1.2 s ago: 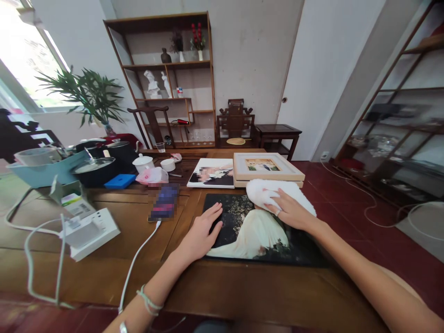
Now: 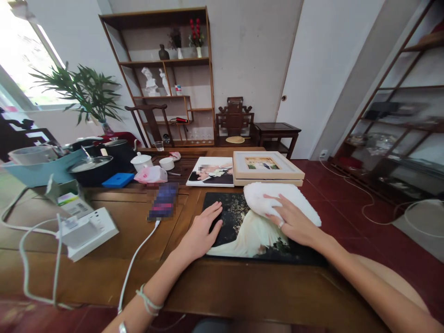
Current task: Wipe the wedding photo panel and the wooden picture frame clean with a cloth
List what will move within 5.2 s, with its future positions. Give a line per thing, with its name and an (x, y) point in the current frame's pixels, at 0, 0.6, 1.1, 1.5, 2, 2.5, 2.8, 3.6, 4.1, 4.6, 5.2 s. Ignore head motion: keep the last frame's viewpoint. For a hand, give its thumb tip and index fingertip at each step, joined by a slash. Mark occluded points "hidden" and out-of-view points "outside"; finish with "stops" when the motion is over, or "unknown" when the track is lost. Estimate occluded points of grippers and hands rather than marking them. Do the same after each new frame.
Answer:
white fluffy cloth: (280, 203) (271, 217) (267, 226) (263, 219) (258, 217) (290, 214) (255, 217) (242, 195) (257, 197) (276, 247) (286, 200)
left hand: (222, 222)/(227, 210) (222, 221)/(227, 209) (222, 222)/(226, 209) (222, 222)/(226, 209) (221, 222)/(228, 209) (221, 222)/(225, 209) (217, 214)/(222, 201) (221, 222)/(227, 214) stops
right hand: (268, 216)/(265, 217) (262, 239)/(258, 238) (254, 254)/(248, 251) (250, 244)/(242, 239) (242, 244)/(236, 241) (269, 225)/(267, 227) (240, 242)/(235, 240) (230, 188)/(229, 195) (247, 195)/(244, 197) (275, 286)/(260, 277) (280, 223)/(269, 222)

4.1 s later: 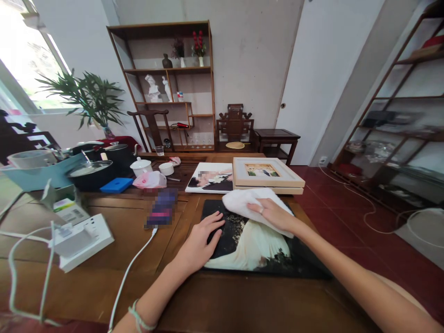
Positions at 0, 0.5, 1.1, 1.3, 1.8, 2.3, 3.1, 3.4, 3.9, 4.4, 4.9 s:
white fluffy cloth: (257, 205) (277, 260) (287, 209) (291, 242) (283, 209) (295, 266) (275, 254) (262, 220) (264, 234) (269, 211) (254, 257)
left hand: (220, 231)/(228, 223) (220, 230)/(228, 224) (220, 230)/(227, 224) (220, 230)/(227, 224) (220, 230)/(227, 223) (221, 230)/(226, 218) (220, 230)/(226, 219) (220, 230)/(226, 219) (219, 230)/(227, 220) (219, 227)/(223, 212) (219, 225)/(222, 212)
right hand: (247, 203)/(244, 205) (276, 303)/(260, 292) (281, 233)/(270, 231) (290, 283)/(281, 286) (269, 227)/(264, 222) (292, 318)/(278, 310) (258, 300)/(255, 295) (244, 243)/(239, 239) (248, 266)/(244, 264) (248, 227)/(244, 221) (255, 306)/(231, 285)

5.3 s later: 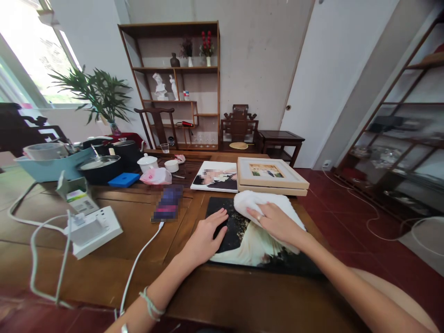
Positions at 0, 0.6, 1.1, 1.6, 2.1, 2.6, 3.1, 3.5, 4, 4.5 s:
white fluffy cloth: (268, 210) (258, 204) (293, 242) (291, 208) (305, 260) (289, 207) (304, 254) (288, 232) (274, 226) (265, 216)
right hand: (249, 208)/(248, 215) (244, 205)/(242, 208) (283, 273)/(282, 276) (284, 227)/(280, 226) (313, 304)/(307, 312) (285, 222)/(280, 220) (307, 295)/(303, 299) (287, 260)/(282, 261) (266, 255)/(254, 250) (255, 238)/(244, 230)

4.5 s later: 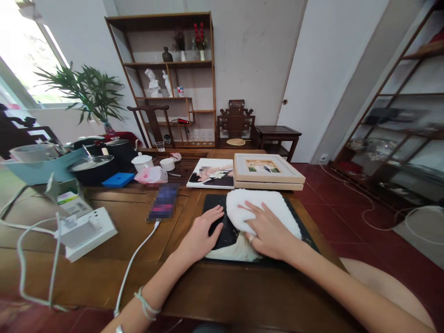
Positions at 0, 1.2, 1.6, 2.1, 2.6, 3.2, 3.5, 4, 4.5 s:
white fluffy cloth: (261, 212) (251, 213) (264, 241) (239, 197) (271, 201) (297, 258) (282, 205) (299, 243) (283, 211)
left hand: (222, 224)/(226, 213) (216, 215)/(219, 199) (223, 223)/(230, 216) stops
right hand: (250, 234)/(240, 226) (243, 241)/(234, 236) (279, 277)/(258, 269) (230, 202)/(225, 207) (265, 209)/(258, 205) (305, 303)/(286, 292) (278, 219)/(273, 216) (302, 275)/(295, 278) (277, 229)/(270, 228)

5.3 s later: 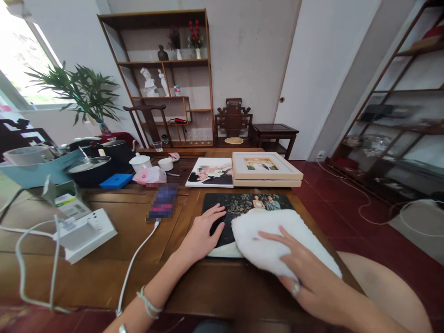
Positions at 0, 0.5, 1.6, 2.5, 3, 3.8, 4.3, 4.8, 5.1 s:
white fluffy cloth: (281, 241) (261, 204) (261, 218) (248, 210) (272, 240) (226, 196) (287, 198) (293, 216) (286, 199)
left hand: (223, 224)/(229, 215) (223, 224)/(228, 215) (223, 224)/(230, 214) (217, 216)/(218, 198) (224, 224)/(228, 214) stops
right hand: (283, 276)/(276, 278) (252, 217)/(245, 214) (248, 242)/(241, 238) (236, 236)/(229, 233) (278, 272)/(264, 266) (220, 194)/(220, 199) (282, 213)/(279, 215) (282, 239)/(278, 239) (280, 215)/(275, 216)

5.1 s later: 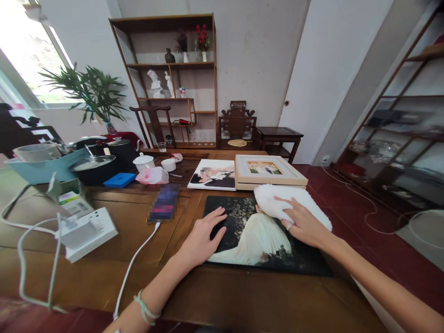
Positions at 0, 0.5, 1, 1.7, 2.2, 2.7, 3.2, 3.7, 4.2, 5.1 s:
white fluffy cloth: (290, 204) (291, 250) (283, 205) (276, 210) (281, 251) (264, 216) (266, 231) (273, 220) (248, 235) (235, 201)
left hand: (224, 228)/(228, 217) (224, 228)/(229, 217) (224, 229)/(228, 218) (225, 227)/(229, 218) (224, 228)/(228, 218) (224, 229)/(229, 217) (224, 229)/(230, 219) (224, 229)/(229, 219) (219, 219)/(222, 203) (224, 227)/(230, 217)
right hand: (283, 221)/(278, 222) (300, 290)/(292, 290) (280, 220)/(274, 220) (271, 229)/(264, 229) (280, 300)/(265, 294) (256, 242)/(248, 240) (252, 265)/(246, 261) (262, 244)/(254, 243) (244, 280)/(230, 274) (225, 201)/(223, 208)

